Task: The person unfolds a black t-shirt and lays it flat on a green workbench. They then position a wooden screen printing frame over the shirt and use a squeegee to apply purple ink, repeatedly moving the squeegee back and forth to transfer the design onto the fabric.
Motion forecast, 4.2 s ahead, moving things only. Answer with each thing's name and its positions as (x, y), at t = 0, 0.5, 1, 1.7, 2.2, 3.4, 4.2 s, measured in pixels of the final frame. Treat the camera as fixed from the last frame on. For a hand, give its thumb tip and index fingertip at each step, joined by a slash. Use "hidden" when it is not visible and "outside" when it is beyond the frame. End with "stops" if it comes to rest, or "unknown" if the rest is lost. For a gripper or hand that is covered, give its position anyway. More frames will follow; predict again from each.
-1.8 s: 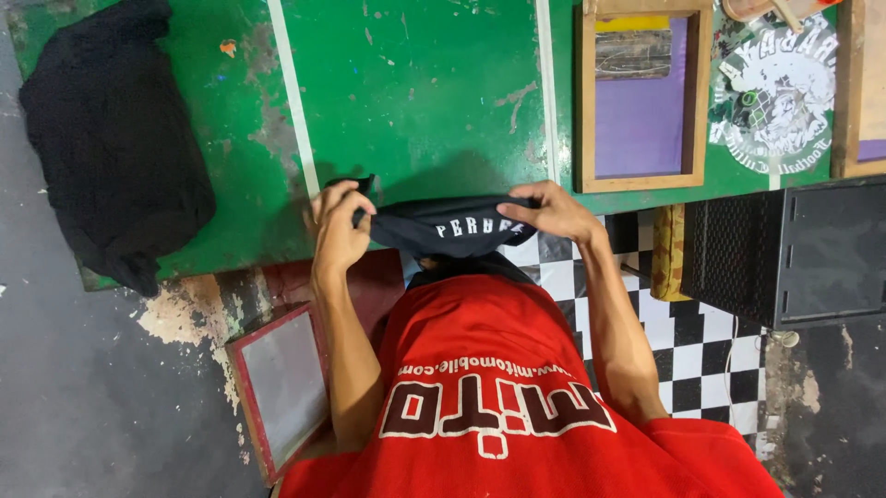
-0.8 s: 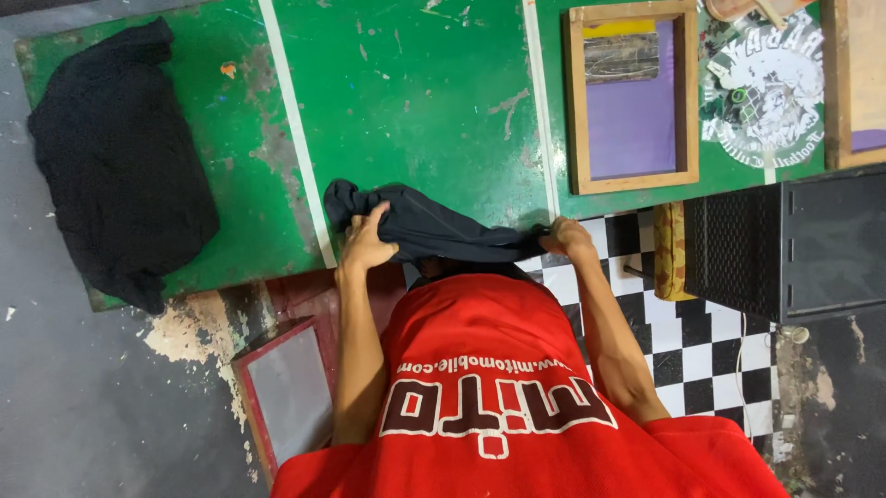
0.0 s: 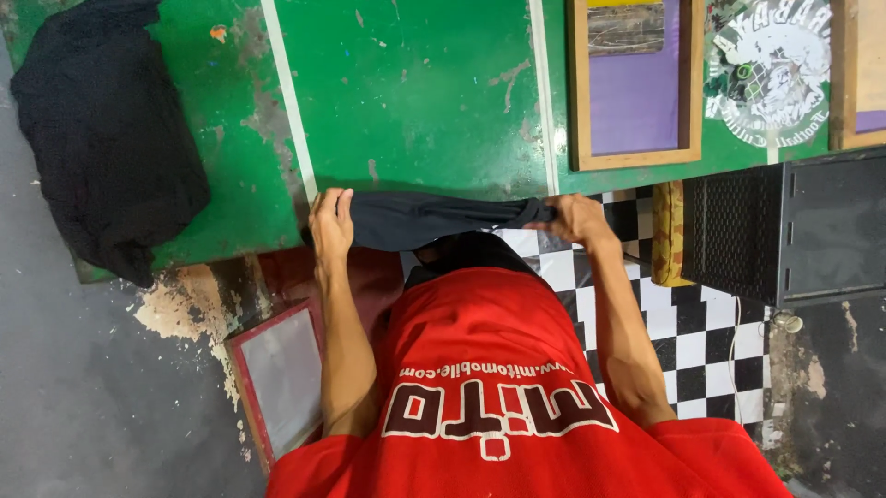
black t-shirt with white arched lettering: (436, 217) (447, 213) (397, 227) (421, 160) (394, 105) (401, 117) (402, 134)
left hand: (349, 191)/(348, 195) (339, 214)/(329, 221) (312, 204)/(301, 196) (277, 105)/(272, 98) (333, 152)/(314, 142) (324, 212)/(321, 212) (320, 196)/(304, 185)
right hand: (532, 228)/(545, 214) (596, 200)/(593, 189) (472, 229)/(486, 195) (526, 50)/(532, 45) (399, 9)/(403, 9) outside (411, 53)/(424, 37)

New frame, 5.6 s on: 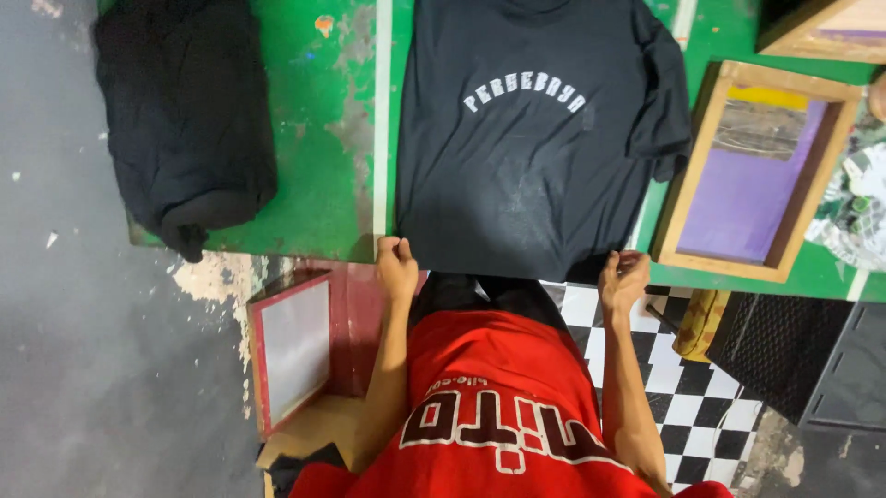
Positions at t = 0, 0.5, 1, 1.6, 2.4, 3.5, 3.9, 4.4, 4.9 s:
black t-shirt with white arched lettering: (526, 138) (527, 153) (543, 163) (543, 176) (530, 188) (527, 165) (526, 159) (531, 154) (526, 173)
left hand: (405, 240)/(398, 242) (488, 170)/(485, 154) (616, 37)/(611, 12) (627, 34)/(624, 33) outside/(530, 7) (424, 250)/(406, 248) (407, 246)/(405, 248) (478, 102)/(471, 104) (478, 41)/(470, 46)
right hand: (614, 247)/(623, 254) (605, 279)/(619, 280) (604, 284)/(608, 283) (601, 303)/(602, 307) (575, 353)/(593, 359) (619, 276)/(620, 282) (608, 278)/(613, 277) (600, 154)/(610, 164) (604, 55)/(612, 42)

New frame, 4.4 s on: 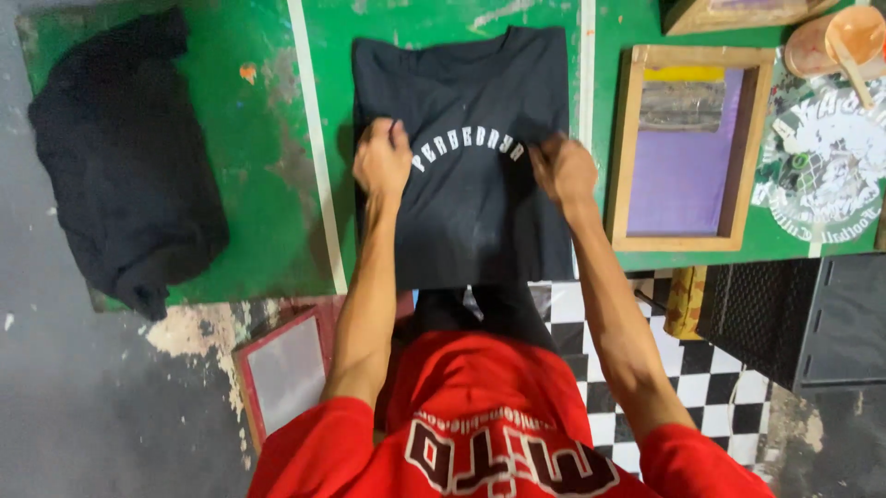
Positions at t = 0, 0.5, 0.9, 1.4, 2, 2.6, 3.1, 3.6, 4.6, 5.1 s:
black t-shirt with white arched lettering: (467, 163) (468, 182) (455, 156) (453, 156) (471, 156) (466, 168) (470, 164) (468, 166) (458, 165) (415, 181)
left hand: (398, 125)/(392, 127) (391, 63)/(384, 69) (386, 83)/(376, 50) (414, 149)/(385, 118) (373, 267)/(375, 268) (404, 272)/(392, 255) (385, 260)/(373, 260) (392, 253)/(367, 235) (496, 208)/(498, 194) (651, 221)/(657, 209)
right hand: (532, 152)/(545, 158) (517, 54)/(523, 40) (516, 68)/(532, 44) (488, 146)/(519, 109) (581, 259)/(579, 257) (552, 268)/(566, 234) (577, 253)/(590, 253) (565, 247)/(591, 236) (547, 204)/(563, 187) (740, 230)/(748, 219)

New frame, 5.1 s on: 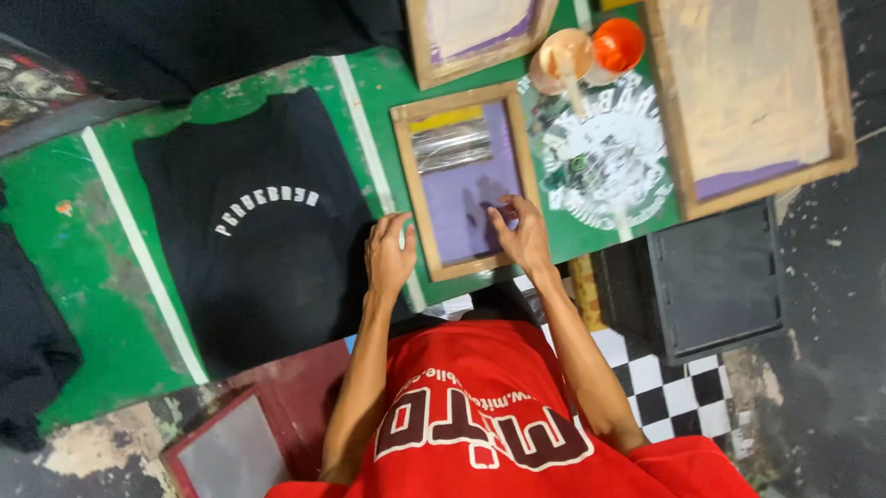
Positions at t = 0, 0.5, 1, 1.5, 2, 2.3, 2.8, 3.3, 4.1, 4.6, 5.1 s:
small wooden frame with purple screen: (467, 180) (467, 194) (465, 205) (365, 238) (257, 255) (258, 255) (257, 254) (258, 254) (253, 258) (254, 265) (252, 256)
squeegee with yellow blade: (450, 138) (450, 138) (450, 138) (333, 200) (221, 221) (224, 220) (223, 218) (226, 218) (238, 220) (244, 224) (259, 265)
left hand: (412, 228)/(413, 216) (432, 217)/(419, 200) (421, 225)/(401, 215) (320, 263)/(298, 251) (221, 280)/(201, 270) (219, 280)/(201, 267) (219, 279)/(200, 266) (220, 277)/(202, 265) (248, 257)/(244, 209) (263, 241)/(252, 206) (277, 280)/(273, 242)
right hand: (490, 213)/(499, 202) (520, 204)/(532, 186) (519, 214)/(530, 191) (414, 248)/(425, 223) (295, 267)/(310, 243) (298, 267)/(312, 243) (295, 263)/(313, 241) (301, 265)/(317, 241) (295, 257)/(296, 232) stops

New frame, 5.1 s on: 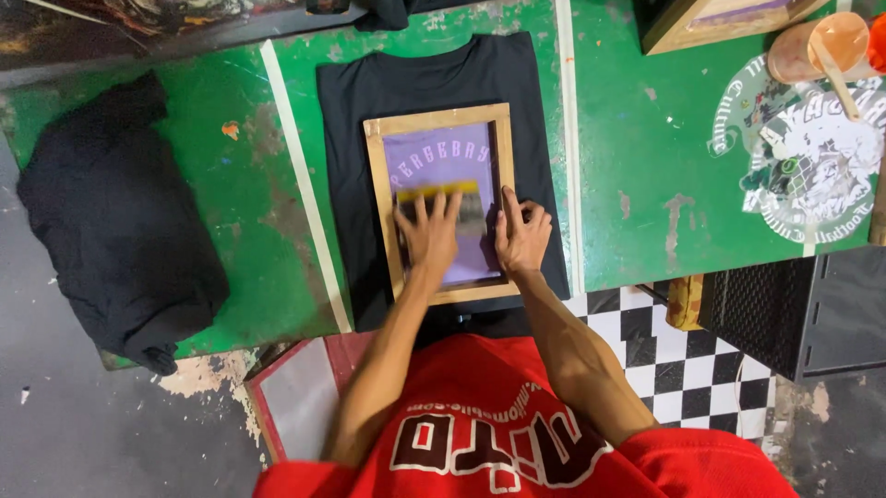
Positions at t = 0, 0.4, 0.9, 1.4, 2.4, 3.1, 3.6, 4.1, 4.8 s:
squeegee with yellow blade: (440, 212) (438, 217) (437, 185) (443, 237) (441, 159) (452, 193) (448, 187) (449, 209) (452, 236)
left hand: (446, 230)/(458, 190) (444, 239)/(457, 197) (444, 202)/(455, 162) (448, 254)/(460, 215) (445, 178)/(460, 142) (454, 208)/(469, 170) (450, 197)/(465, 161) (451, 219)/(461, 186) (452, 242)/(466, 211)

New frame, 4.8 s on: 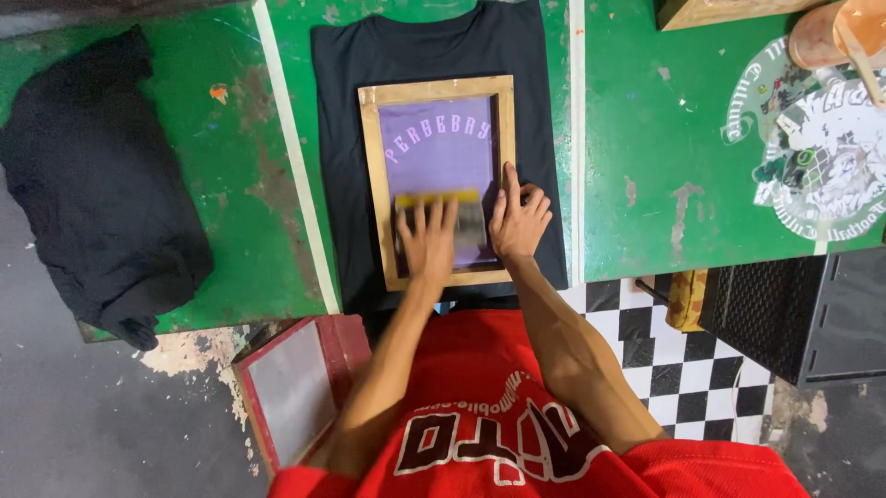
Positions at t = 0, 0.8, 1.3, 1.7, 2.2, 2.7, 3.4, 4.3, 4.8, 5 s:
small wooden frame with purple screen: (440, 181) (440, 181) (437, 181) (437, 182) (439, 182) (436, 184) (438, 183) (448, 200) stops
squeegee with yellow blade: (440, 220) (434, 133) (439, 259) (430, 129) (437, 217) (430, 158) (435, 146) stops
left hand: (441, 227)/(456, 195) (437, 145)/(451, 114) (443, 270)/(452, 236) (433, 139)/(447, 110) (440, 221)/(452, 193) (433, 173)/(446, 135) (434, 268)/(408, 242) (415, 302)/(398, 276) stops
right hand: (501, 192)/(507, 163) (501, 191)/(507, 163) (498, 192)/(505, 165) (499, 192)/(505, 164) (500, 192)/(506, 164) (498, 193)/(504, 165) (472, 269)/(491, 223) (503, 298)/(508, 273) (502, 295)/(511, 267) (505, 294)/(515, 266)

